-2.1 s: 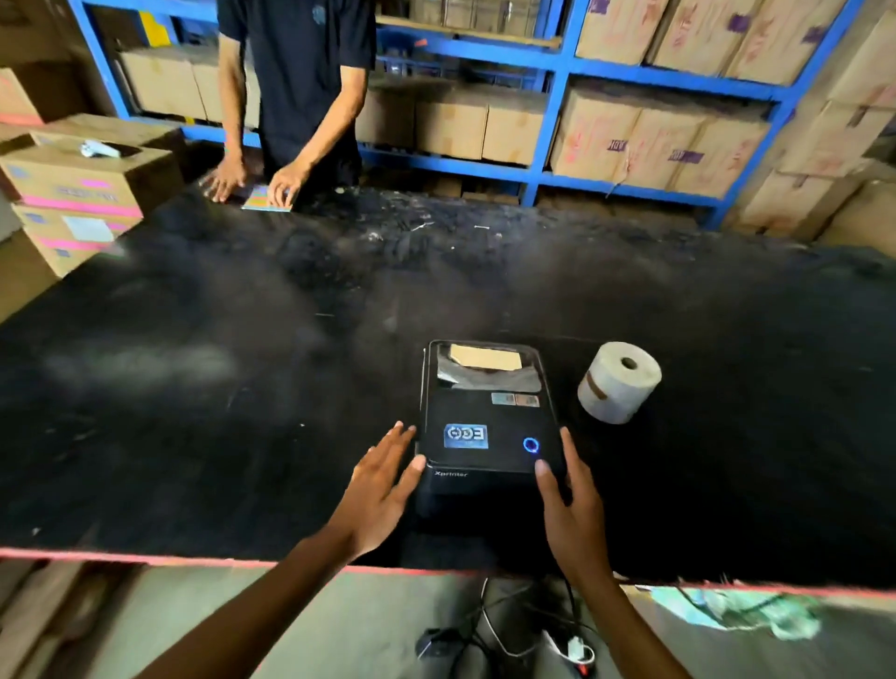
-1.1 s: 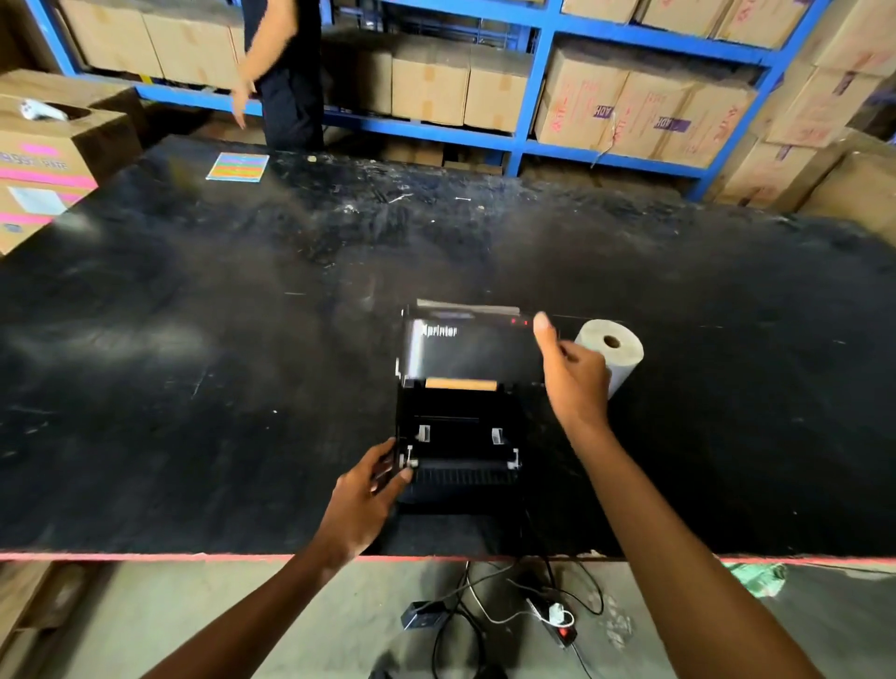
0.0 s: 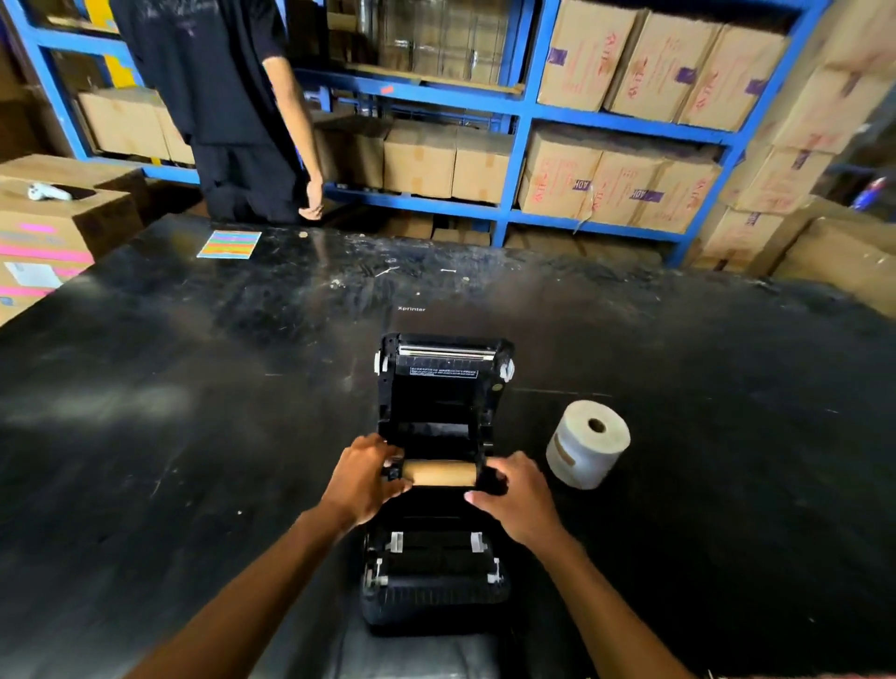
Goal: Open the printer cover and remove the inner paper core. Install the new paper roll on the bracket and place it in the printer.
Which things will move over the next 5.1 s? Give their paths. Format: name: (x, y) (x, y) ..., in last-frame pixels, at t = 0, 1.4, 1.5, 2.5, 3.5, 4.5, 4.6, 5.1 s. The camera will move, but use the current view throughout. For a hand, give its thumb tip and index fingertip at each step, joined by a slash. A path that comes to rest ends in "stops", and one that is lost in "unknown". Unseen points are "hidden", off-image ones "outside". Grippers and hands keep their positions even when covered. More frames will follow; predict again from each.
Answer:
white paper roll: (588, 444) (588, 444) (588, 444) (588, 444) (583, 438) (655, 468) (655, 470) (634, 496)
brown cardboard core: (440, 473) (679, 538) (674, 538) (629, 536) stops
black roll spindle: (476, 475) (716, 534) (712, 534) (703, 555) (679, 566) stops
black spindle end guide: (398, 472) (571, 511) (567, 515) (564, 516) (564, 516) hidden hidden hidden
brown tape strip: (563, 452) (563, 452) (563, 452) (563, 452) hidden (707, 473) (708, 478) (779, 558)
left hand: (411, 478)/(402, 450) (579, 528)/(573, 502) (577, 530)/(573, 496) (592, 548)/(580, 526) (562, 420)/(565, 438) (669, 459)/(647, 462) (666, 463)/(648, 464) (633, 473)/(619, 492)
right hand: (468, 496)/(484, 467) (704, 544)/(705, 537) (694, 541)/(695, 536) (672, 547)/(681, 545) (575, 455)/(584, 426) (694, 466)/(679, 442) (694, 469)/(684, 456) (736, 531)/(740, 538)

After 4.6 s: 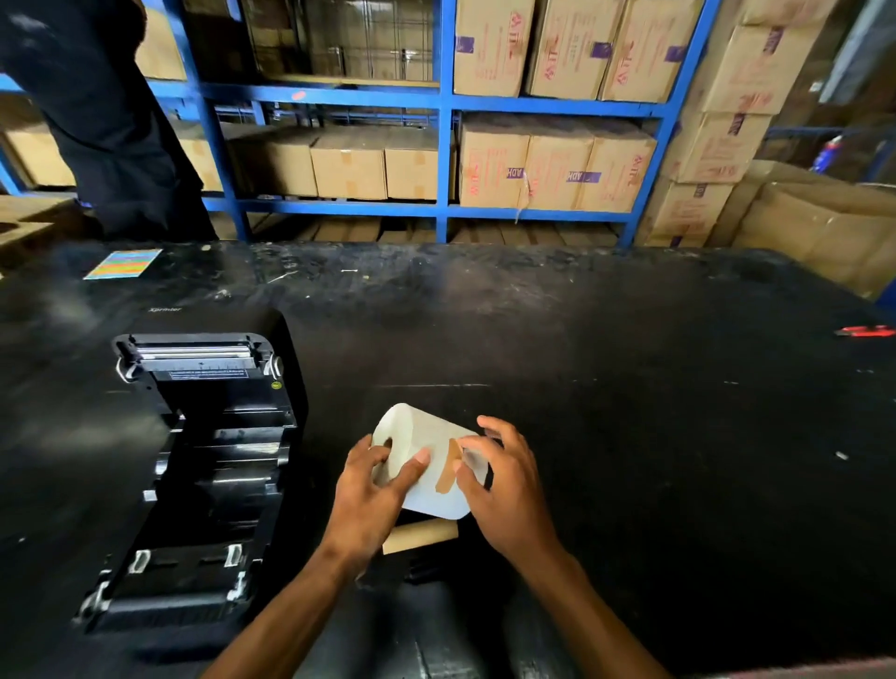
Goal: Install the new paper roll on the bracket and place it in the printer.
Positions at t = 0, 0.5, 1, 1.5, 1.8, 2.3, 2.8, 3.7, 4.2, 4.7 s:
white paper roll: (427, 461) (418, 490) (402, 504) (411, 501) (413, 487) (410, 488) (405, 493) (356, 504) (373, 494) (385, 489)
black roll spindle: (435, 570) (435, 570) (435, 570) (435, 570) (435, 570) (435, 570) (435, 570) (496, 490) (473, 468) (463, 466)
brown tape strip: (448, 466) (492, 550) (463, 622) (470, 644) stops
left hand: (424, 452)/(414, 455) (400, 466)/(400, 487) (375, 484)/(387, 506) (377, 494)/(391, 487) (373, 489)/(392, 481) (376, 471)/(402, 473) (381, 459)/(396, 469) (316, 483)/(333, 486) (334, 472)/(347, 475) (347, 463)/(360, 471)
right hand: (460, 456)/(459, 443) (493, 523)/(494, 531) (461, 606)/(466, 611) (477, 463)/(450, 501) (451, 400)/(440, 403) (439, 466)/(413, 458) (435, 478)/(411, 474) (525, 486)/(526, 495) (519, 458)/(522, 439) (482, 468)/(487, 444)

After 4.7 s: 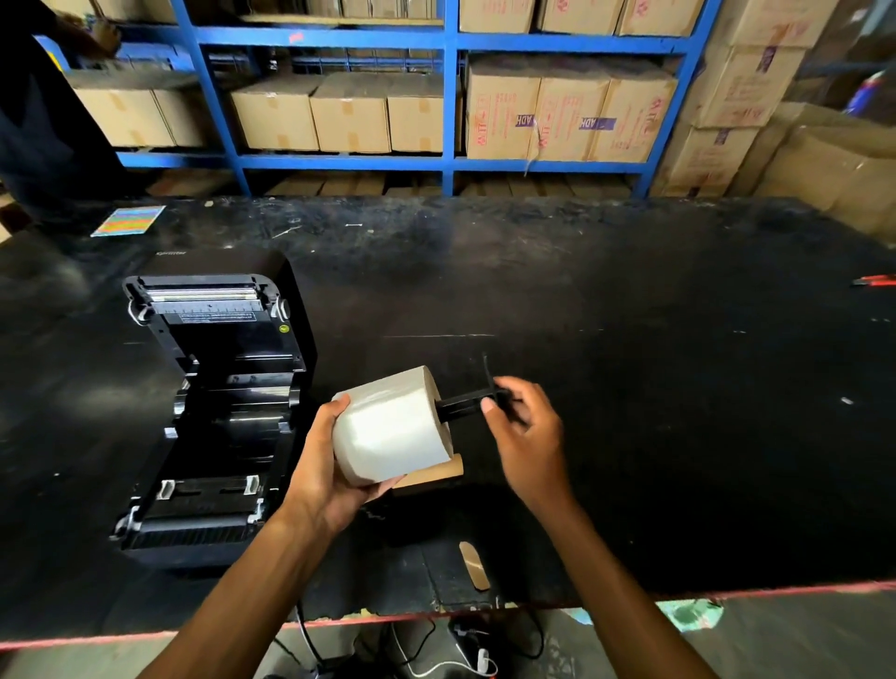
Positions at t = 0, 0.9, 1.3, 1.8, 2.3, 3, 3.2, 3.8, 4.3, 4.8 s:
white paper roll: (392, 427) (437, 419) (487, 399) (508, 401) (478, 388) (480, 394) (469, 387) (440, 377) (344, 379) (202, 395)
black roll spindle: (468, 405) (456, 382) (451, 374) (470, 378) (437, 365) (429, 375) (417, 365) hidden hidden hidden
black spindle end guide: hidden hidden hidden (405, 456) (394, 449) (392, 387) (400, 369) (383, 369) (286, 388) hidden
left hand: (355, 399)/(368, 409) (408, 388)/(395, 389) (392, 360)/(416, 384) (400, 453)/(394, 436) (391, 443)/(385, 434) (395, 371)/(394, 360) (399, 363)/(406, 341) (377, 376)/(376, 349) (272, 377)/(300, 368) (157, 391)/(177, 390)
right hand: (485, 404)/(490, 381) (459, 388)/(454, 394) (531, 381)/(508, 380) (554, 386)/(532, 384) (525, 371)/(498, 371) (524, 373)/(500, 373) (511, 365)/(488, 363) (472, 345)/(468, 342) (372, 349)/(379, 331) (222, 374)/(252, 344)

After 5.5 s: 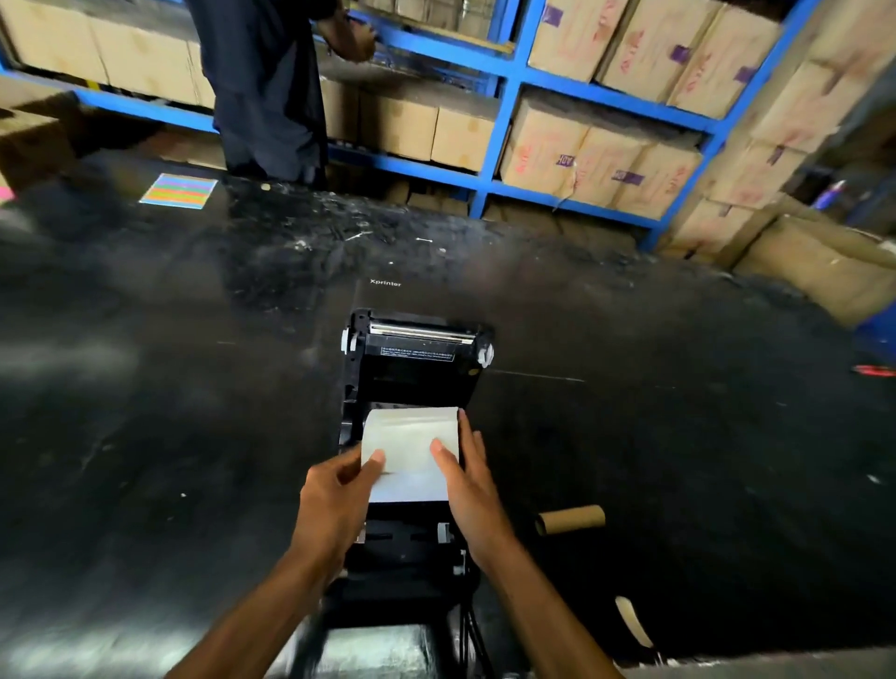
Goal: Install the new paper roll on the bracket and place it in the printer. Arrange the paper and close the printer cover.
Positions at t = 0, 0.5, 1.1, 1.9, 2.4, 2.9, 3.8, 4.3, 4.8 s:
left hand: (382, 453)/(394, 446) (371, 461)/(374, 441) (381, 467)/(378, 441) (377, 477)/(373, 441) (378, 465)/(370, 437) (379, 469)/(353, 496) (369, 493)/(363, 519) (371, 504)/(362, 530) (365, 510)/(349, 535)
right hand: (429, 441)/(456, 404) (424, 445)/(440, 411) (433, 453)/(452, 414) (430, 462)/(448, 423) (424, 465)/(443, 428) (440, 478)/(452, 501) (435, 510)/(435, 506) (436, 513)/(432, 522) (440, 508)/(435, 518)

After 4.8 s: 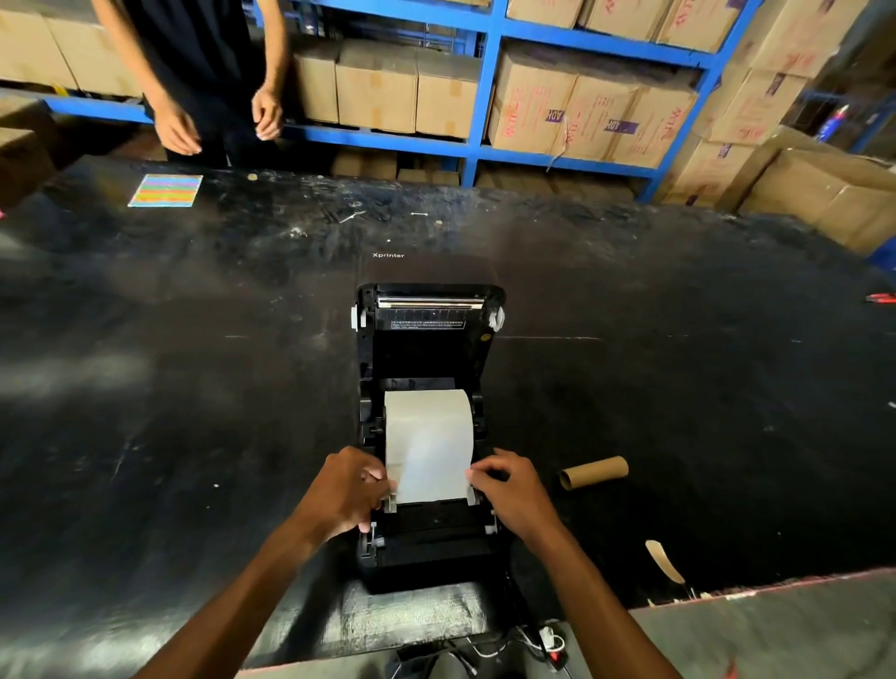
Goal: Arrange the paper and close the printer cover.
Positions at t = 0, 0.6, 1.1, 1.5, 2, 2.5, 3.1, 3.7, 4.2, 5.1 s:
white paper roll: (428, 440) (429, 441) (428, 442) (429, 443) (429, 445) (430, 446) (438, 457) (445, 473) stops
left hand: (394, 482)/(381, 506) (389, 480)/(381, 504) (388, 482)/(377, 506) (395, 480)/(379, 508) (388, 482)/(386, 500) (403, 492)/(390, 486) (406, 570)/(414, 571) (406, 619)/(420, 596) (353, 575)/(361, 557) (337, 490)/(361, 550)
right hand: (466, 473)/(463, 483) (466, 472)/(464, 480) (467, 469)/(466, 475) (464, 473)/(462, 481) (458, 494)/(473, 486) (451, 528)/(444, 525) (466, 559)/(457, 565) (473, 604)/(465, 611) (468, 637)/(463, 637) (448, 302)/(459, 269)

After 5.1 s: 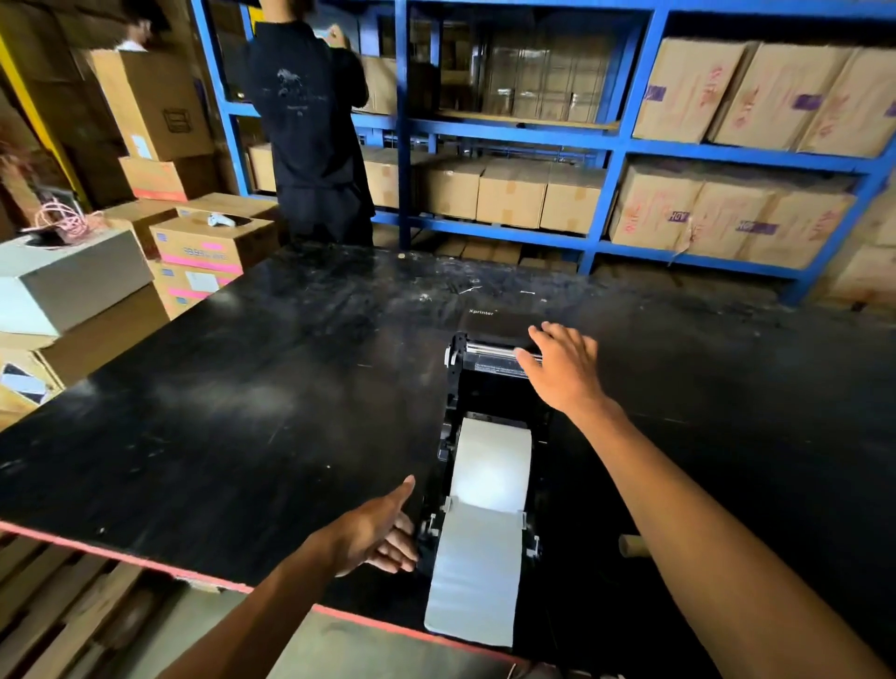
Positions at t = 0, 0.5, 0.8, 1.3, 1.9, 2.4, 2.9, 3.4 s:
black label printer cover: (501, 357) (493, 430) (491, 475) stops
left hand: (410, 475)/(419, 535) (401, 471)/(419, 540) (418, 471)/(432, 529) (433, 501)/(429, 550) (428, 502)/(425, 539) stops
right hand: (520, 346)/(534, 324) (518, 455)/(536, 423) (506, 547)/(539, 467) (538, 517)/(540, 538) (535, 519)/(545, 554) (539, 520)/(547, 555) (543, 524)/(533, 548) (544, 523)/(536, 543)

